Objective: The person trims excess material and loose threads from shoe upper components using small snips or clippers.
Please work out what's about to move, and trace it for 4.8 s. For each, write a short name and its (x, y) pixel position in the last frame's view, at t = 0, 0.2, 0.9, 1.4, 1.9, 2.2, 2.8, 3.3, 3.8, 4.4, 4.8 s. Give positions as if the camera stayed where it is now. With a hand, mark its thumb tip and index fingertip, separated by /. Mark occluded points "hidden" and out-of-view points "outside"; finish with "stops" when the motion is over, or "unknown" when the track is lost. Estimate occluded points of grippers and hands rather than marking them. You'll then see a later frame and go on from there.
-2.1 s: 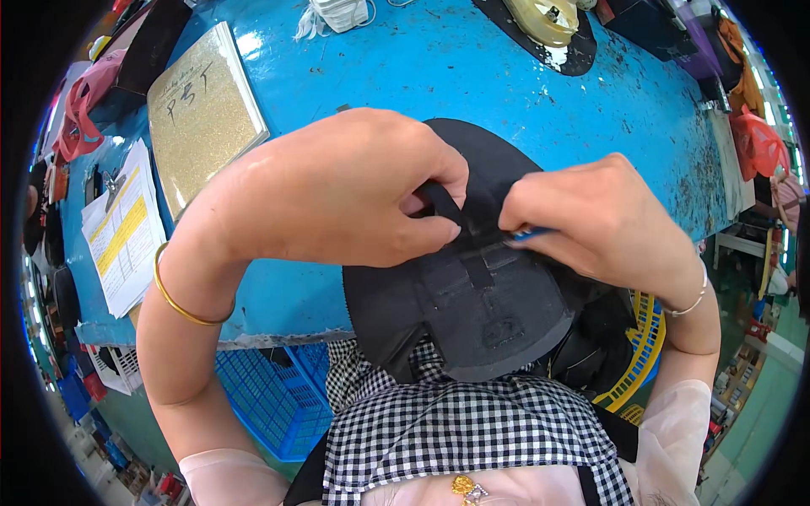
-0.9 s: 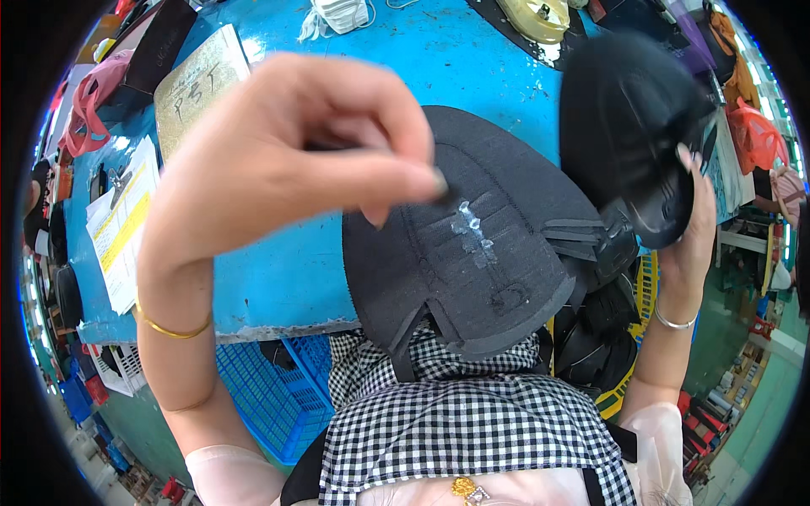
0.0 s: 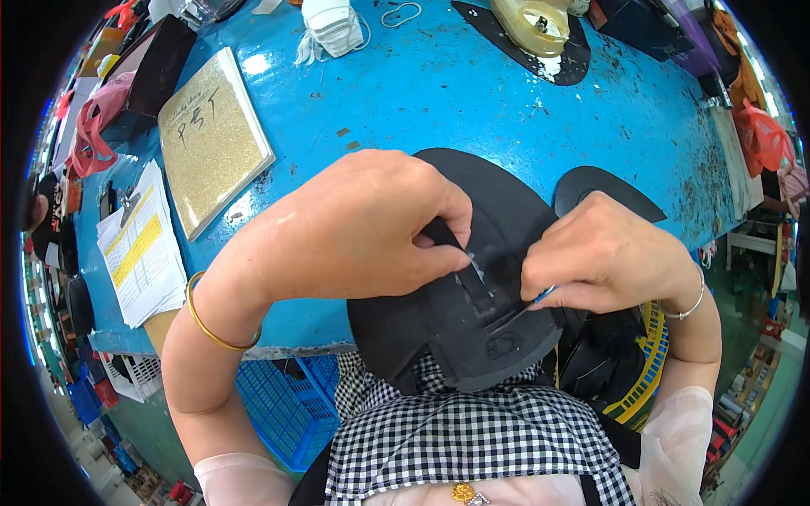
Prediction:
blue-handled thread snips: (537, 299) (503, 282) (519, 218) (454, 288) (635, 226) (673, 210) (531, 280) (500, 279) (490, 221) (395, 314) (483, 296)
short black tape strip: (449, 240) (449, 234) (447, 227) (418, 178) (372, 82) (430, 246) (439, 256) (430, 228) (426, 215) (377, 105) (407, 241)
black shoe upper: (471, 276) (471, 276) (471, 276) (471, 276) (562, 127) (621, 217) (596, 190) stops
black shoe upper: hidden hidden hidden hidden (476, 273) (476, 273) (476, 273) (476, 273) (476, 273) (476, 273) (643, 185)
left hand: (448, 256)/(437, 233) (440, 246)/(435, 224) (420, 234)/(432, 216) (418, 197)/(424, 187) (293, 115)/(298, 104) (436, 281)/(432, 268) (448, 287)/(445, 271) (427, 244)/(428, 220) (419, 232)/(423, 215) (356, 112)/(364, 112) (433, 291)/(426, 273)
right hand: (536, 304)/(540, 283) (519, 276)/(526, 259) (513, 233)/(526, 208) (497, 283)/(487, 249) (606, 162)/(587, 132) (678, 215)/(670, 205) (546, 273)/(543, 260) (519, 281)/(521, 264) (483, 245)/(503, 212) (449, 292)/(446, 261) (685, 193)/(673, 177)

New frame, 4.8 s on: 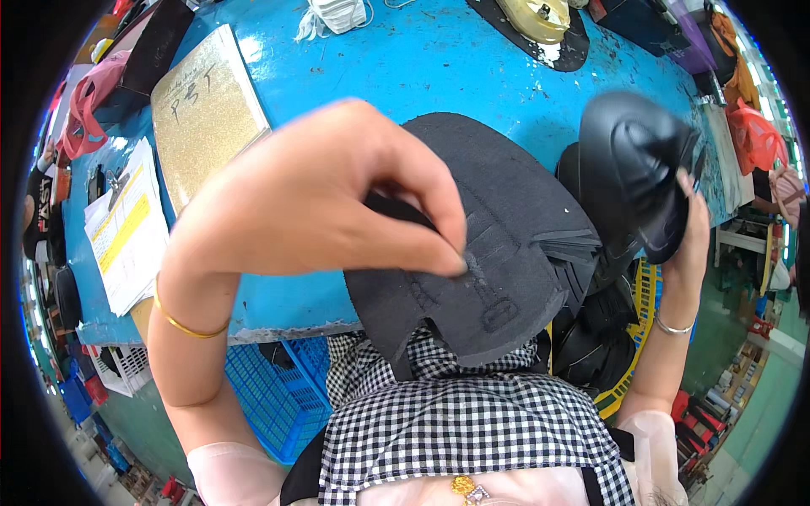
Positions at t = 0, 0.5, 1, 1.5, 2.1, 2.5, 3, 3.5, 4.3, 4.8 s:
blue-handled thread snips: (483, 273) (592, 245) (504, 261) (491, 204) (400, 285) (427, 277) (673, 212) (506, 278) (508, 198) (430, 302)
short black tape strip: (408, 213) (434, 243) (425, 210) (424, 201) (362, 69) (305, 47) (450, 221) (454, 236) (435, 195) (444, 133)
black shoe upper: (637, 171) (609, 198) (609, 198) (609, 198) (609, 198) (609, 198) hidden hidden hidden hidden
black shoe upper: (478, 240) (478, 240) (478, 240) (478, 240) (478, 240) (431, 212) (607, 197) stops
left hand: (435, 265)/(427, 246) (445, 258)/(432, 238) (421, 233)/(422, 212) (422, 221)/(424, 210) (317, 69)/(349, 72) (228, 66)/(251, 59) (460, 251)/(455, 240) (460, 257)/(451, 234) (426, 215)/(430, 195) (426, 136)/(423, 135)
right hand: (679, 180)/(666, 163) (588, 235)/(590, 220) (519, 258)/(523, 242) (492, 229)/(502, 191) (451, 281)/(449, 252) (459, 272)/(448, 234) (672, 205)/(664, 205) (535, 264)/(532, 251) (502, 223)/(519, 188) (471, 280)/(458, 234)

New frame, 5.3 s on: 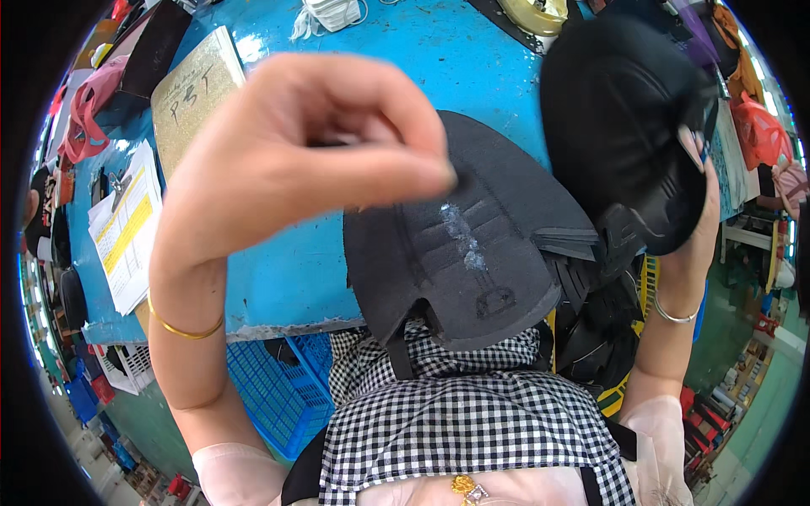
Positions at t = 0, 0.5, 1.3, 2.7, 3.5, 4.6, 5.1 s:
blue-handled thread snips: (569, 226) (666, 173) (510, 262) (450, 254) hidden (521, 240) (490, 213)
short black tape strip: (453, 181) (451, 213) (451, 231) (440, 148) (471, 198) (471, 220) (455, 213)
black shoe upper with orange stitching: (626, 133) (602, 179) (602, 179) (602, 179) hidden hidden hidden
black shoe upper: (458, 234) (458, 234) (458, 234) (458, 234) (637, 136) (588, 142) (588, 142)
left hand: (432, 178)/(418, 161) (462, 246)/(455, 233) (450, 242)/(448, 219) (418, 147)/(417, 146) (441, 186)/(435, 177) (446, 219)/(429, 207) (440, 202)/(429, 195)
right hand: (679, 160)/(663, 128) (651, 190)/(647, 172) (524, 258)/(530, 240) (474, 285)/(469, 218) (680, 167)/(671, 143) (531, 243)/(536, 227) (516, 216)/(514, 200)

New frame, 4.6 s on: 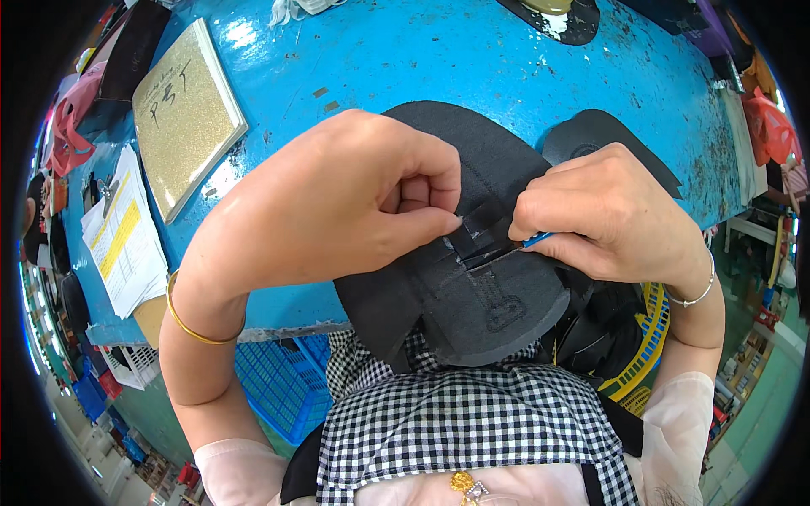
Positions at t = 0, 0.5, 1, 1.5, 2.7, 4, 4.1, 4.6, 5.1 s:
blue-handled thread snips: (521, 244) (487, 215) (508, 174) (464, 313) (674, 231) hidden hidden (671, 100) (660, 143)
short black tape strip: (466, 225) (447, 216) (460, 200) hidden hidden hidden hidden hidden hidden
black shoe upper: (466, 240) (466, 240) (466, 240) (466, 240) (466, 240) (466, 240) (466, 240) (609, 174) (594, 223)
left hand: (438, 223)/(418, 212) (431, 204)/(418, 198) (447, 192)/(433, 194) (442, 170)/(418, 187) (277, 281)/(298, 275) (343, 315)/(341, 315) (369, 320)/(367, 320) (535, 320)/(518, 256) (566, 298)/(553, 289)
right hand: (533, 248)/(540, 231) (517, 218)/(515, 202) (491, 211)/(503, 172) (510, 282)/(487, 259) (666, 220)/(659, 222) (554, 240)/(590, 194) (570, 212)/(608, 171) (663, 97)/(663, 104) (657, 139)/(640, 136)

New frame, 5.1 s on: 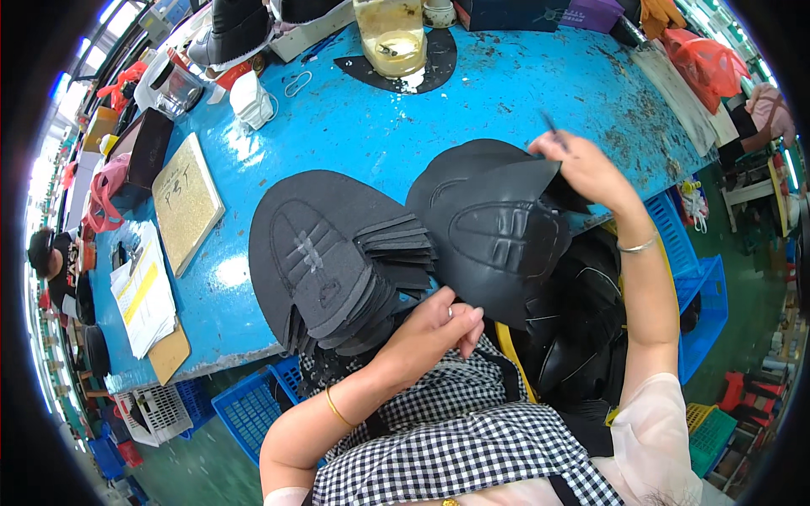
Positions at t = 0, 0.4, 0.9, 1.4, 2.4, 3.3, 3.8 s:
blue-handled thread snips: (557, 137) (500, 214) (466, 333) (434, 366) (489, 313) (749, 229) (786, 307)
black shoe upper: (496, 234) (500, 184) (515, 183) stops
tangled bundle of black tape: (332, 367) (332, 367) (332, 367) (358, 392) (219, 470) outside (308, 425)
left hand: (482, 311)/(477, 309) (490, 297)/(487, 275) (305, 392)/(308, 389) (379, 350)/(365, 314) (156, 414)/(151, 372) (284, 383)/(274, 358) (449, 397)/(471, 345)
right hand: (545, 133)/(540, 142) (503, 201)/(477, 175) (466, 327)/(448, 316) (418, 381)/(419, 366) (478, 327)/(472, 339) (771, 208)/(755, 223) (798, 285)/(753, 330)

